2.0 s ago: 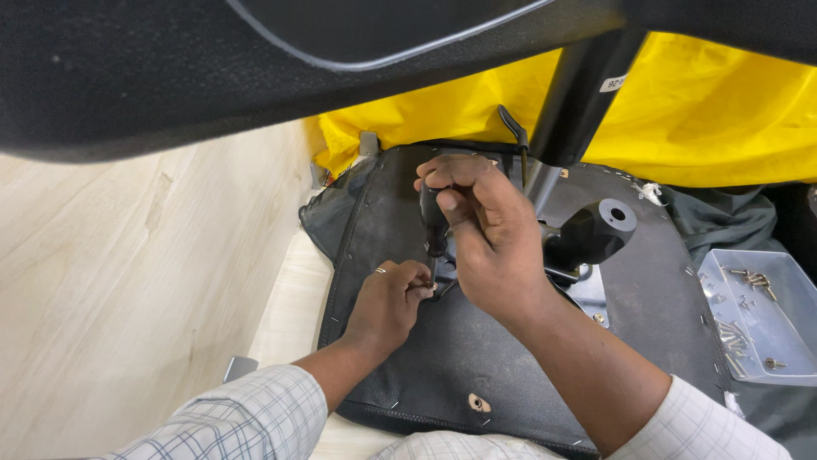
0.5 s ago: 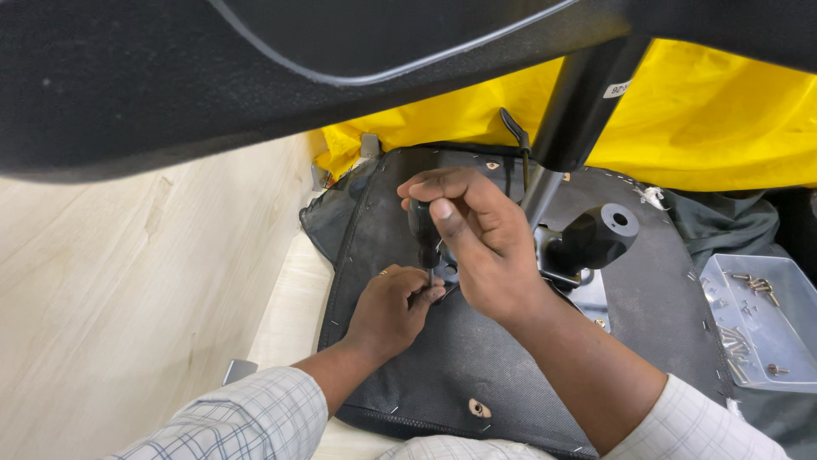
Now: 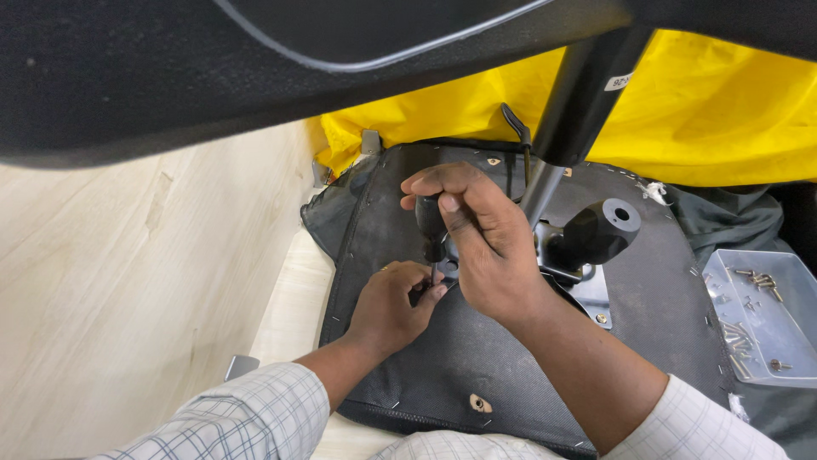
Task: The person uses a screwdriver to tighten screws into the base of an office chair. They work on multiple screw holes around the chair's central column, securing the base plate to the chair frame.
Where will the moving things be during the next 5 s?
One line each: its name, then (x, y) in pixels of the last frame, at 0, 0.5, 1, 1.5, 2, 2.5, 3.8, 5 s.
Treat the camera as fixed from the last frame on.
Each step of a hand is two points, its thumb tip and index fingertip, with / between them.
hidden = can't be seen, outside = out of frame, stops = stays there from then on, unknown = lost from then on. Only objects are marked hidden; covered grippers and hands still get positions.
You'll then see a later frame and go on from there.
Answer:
right hand: (443, 202)/(419, 192) (432, 208)/(416, 198) (438, 200)/(447, 188) (424, 215)/(450, 195) (438, 209)/(420, 191) (446, 204)/(427, 196) (440, 205)/(442, 183) (426, 229)/(442, 193)

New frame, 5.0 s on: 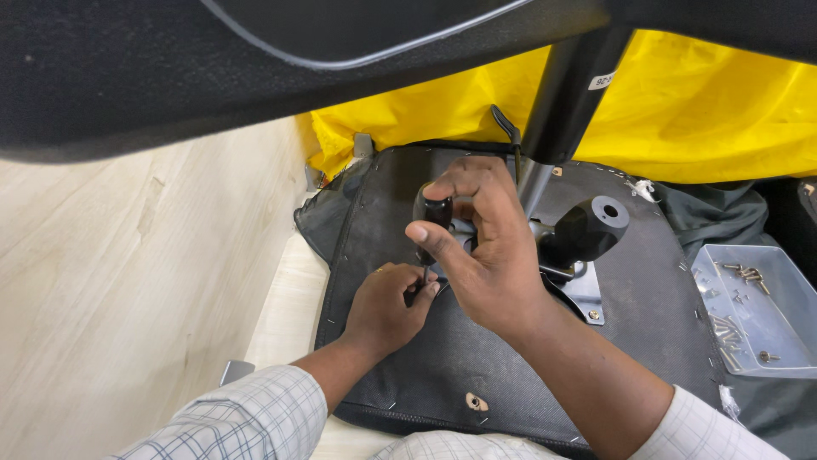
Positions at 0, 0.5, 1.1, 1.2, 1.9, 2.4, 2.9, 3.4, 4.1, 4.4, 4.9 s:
black-handled screwdriver: (426, 247) (421, 253) (420, 248) (420, 249) (431, 242) (432, 239) (475, 299) (504, 370) (495, 382) (508, 382) (385, 409)
metal screw: hidden hidden hidden hidden (420, 289) (421, 287) (420, 305) hidden hidden hidden (483, 322)
left hand: (434, 288)/(428, 285) (436, 291)/(429, 287) (434, 292)/(430, 282) (433, 293)/(430, 282) (426, 290)/(431, 285) (435, 290)/(427, 280) (435, 286)/(426, 282) (437, 287)/(428, 286) (464, 302)/(449, 297) (489, 318)/(486, 314) (482, 338)/(498, 301)
right hand: (420, 231)/(436, 195) (406, 226)/(441, 192) (435, 215)/(441, 187) (415, 221)/(430, 181) (440, 202)/(430, 184) (428, 210)/(433, 186) (497, 216)/(523, 194) (540, 297)/(560, 303) (491, 329)/(523, 317) (498, 324)/(521, 318) (487, 352)/(495, 318)

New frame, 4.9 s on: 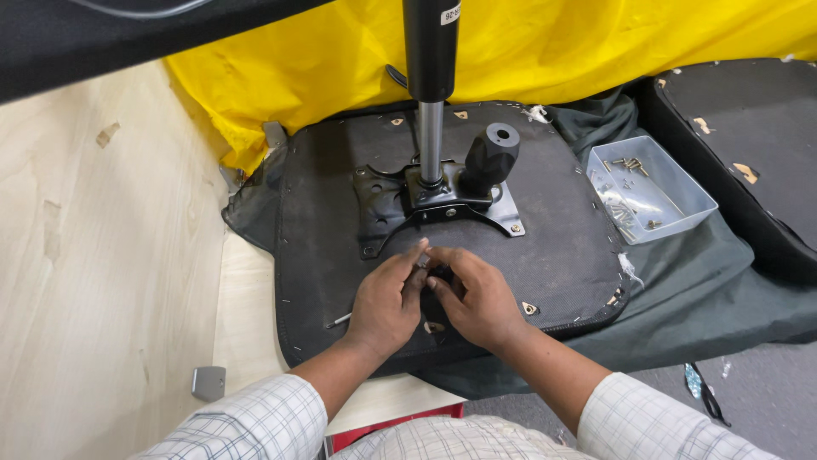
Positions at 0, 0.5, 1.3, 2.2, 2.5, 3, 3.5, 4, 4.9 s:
black-handled screwdriver: (345, 318) (345, 318) (345, 318) (345, 318) (345, 318) (461, 270) (528, 271) (537, 274) (524, 268)
metal screw: (423, 259) (424, 269) (463, 249) (515, 251) hidden hidden hidden hidden hidden
left hand: (425, 272)/(428, 237) (424, 275)/(424, 259) (424, 282)/(416, 262) (477, 272)/(482, 261) (467, 284)/(472, 269) (432, 296)/(422, 258) (482, 285)/(480, 255) (406, 255)/(384, 237) (388, 249)/(392, 242)
right hand: (434, 285)/(432, 254) (433, 275)/(432, 263) (473, 258)/(472, 251) (506, 255)/(510, 240) (499, 258)/(498, 244) (495, 263)/(495, 252) (496, 251)/(515, 226) (504, 241)/(526, 216) (503, 240)/(514, 236)

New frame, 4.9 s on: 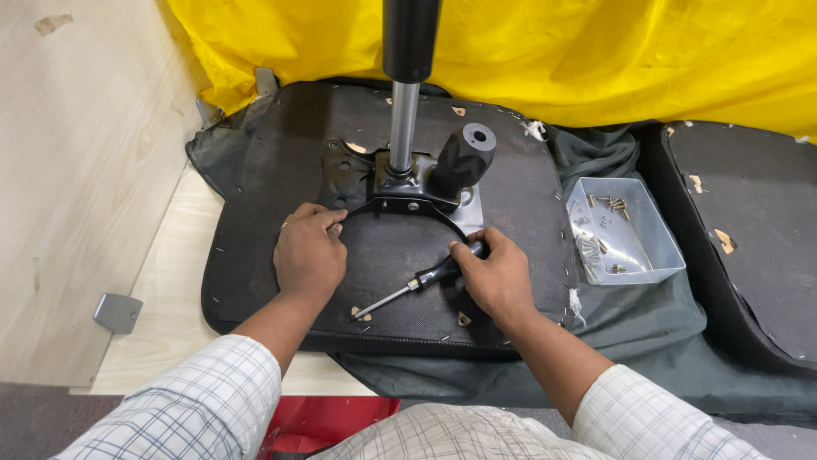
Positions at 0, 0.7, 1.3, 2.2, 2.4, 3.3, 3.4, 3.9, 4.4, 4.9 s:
black-handled screwdriver: (428, 276) (436, 272) (437, 250) (546, 248) (624, 222) (698, 181) (674, 177) (635, 178) (644, 185) (666, 180)
left hand: (336, 224)/(343, 218) (321, 189)/(325, 184) (328, 157)/(327, 146) (374, 214)/(367, 189) (451, 251)/(455, 230) (486, 241)/(484, 236) stops
right hand: (454, 246)/(469, 245) (456, 247)/(469, 247) (454, 244)/(473, 246) (535, 230)/(531, 237) (570, 211)/(576, 203) (537, 185)/(570, 124) (532, 171)/(559, 117) (520, 161)/(525, 122) (521, 165)/(527, 138) (525, 170)/(515, 151)

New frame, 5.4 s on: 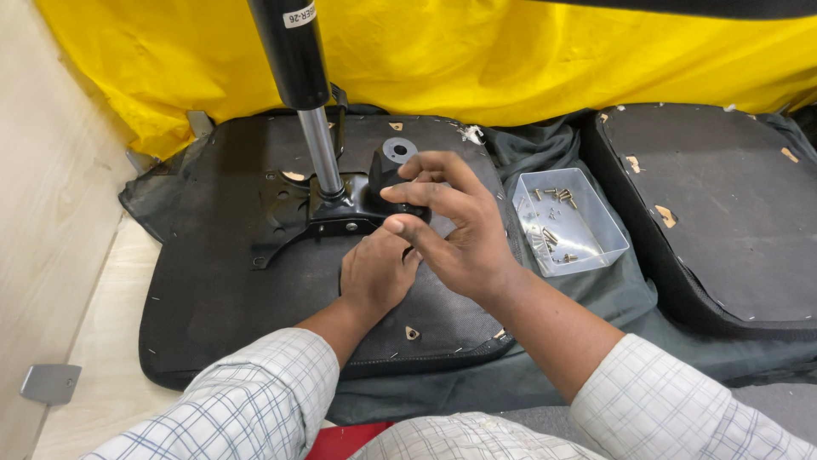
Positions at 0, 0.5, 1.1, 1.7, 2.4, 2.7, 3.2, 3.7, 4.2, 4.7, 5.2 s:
black-handled screwdriver: (412, 215) (432, 216) (428, 204) (427, 210) (431, 207) (434, 209) (427, 212) (438, 202) (435, 206) stops
right hand: (388, 227)/(388, 193) (440, 180)/(432, 159) (428, 164)/(442, 158) (414, 171)/(436, 162) (431, 172)/(443, 160) (431, 167)/(448, 164) (409, 178)/(425, 161) (459, 156)/(455, 144) (440, 163)/(451, 158) (447, 162)/(446, 163) (452, 167)/(444, 157)

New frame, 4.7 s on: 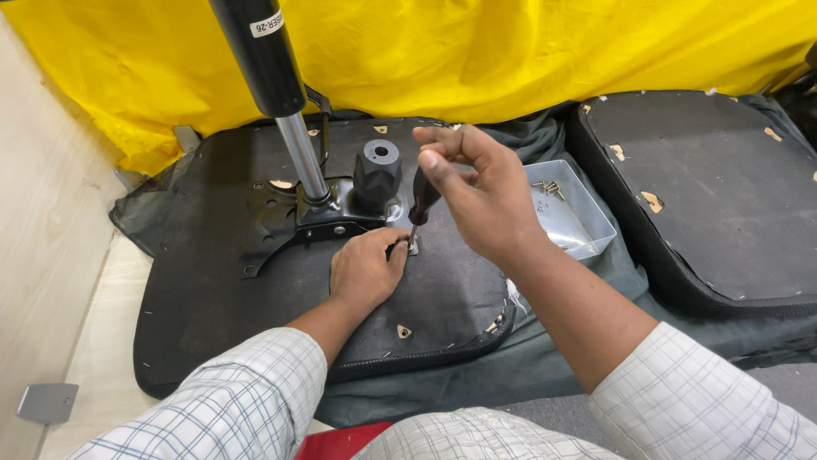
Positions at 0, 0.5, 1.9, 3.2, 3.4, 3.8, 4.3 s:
right hand: (428, 159)/(427, 160) (434, 163)/(425, 154) (429, 168)/(430, 162) (429, 166)/(414, 153) (410, 168)/(425, 152) (445, 168)/(433, 147) (414, 183)/(421, 174)

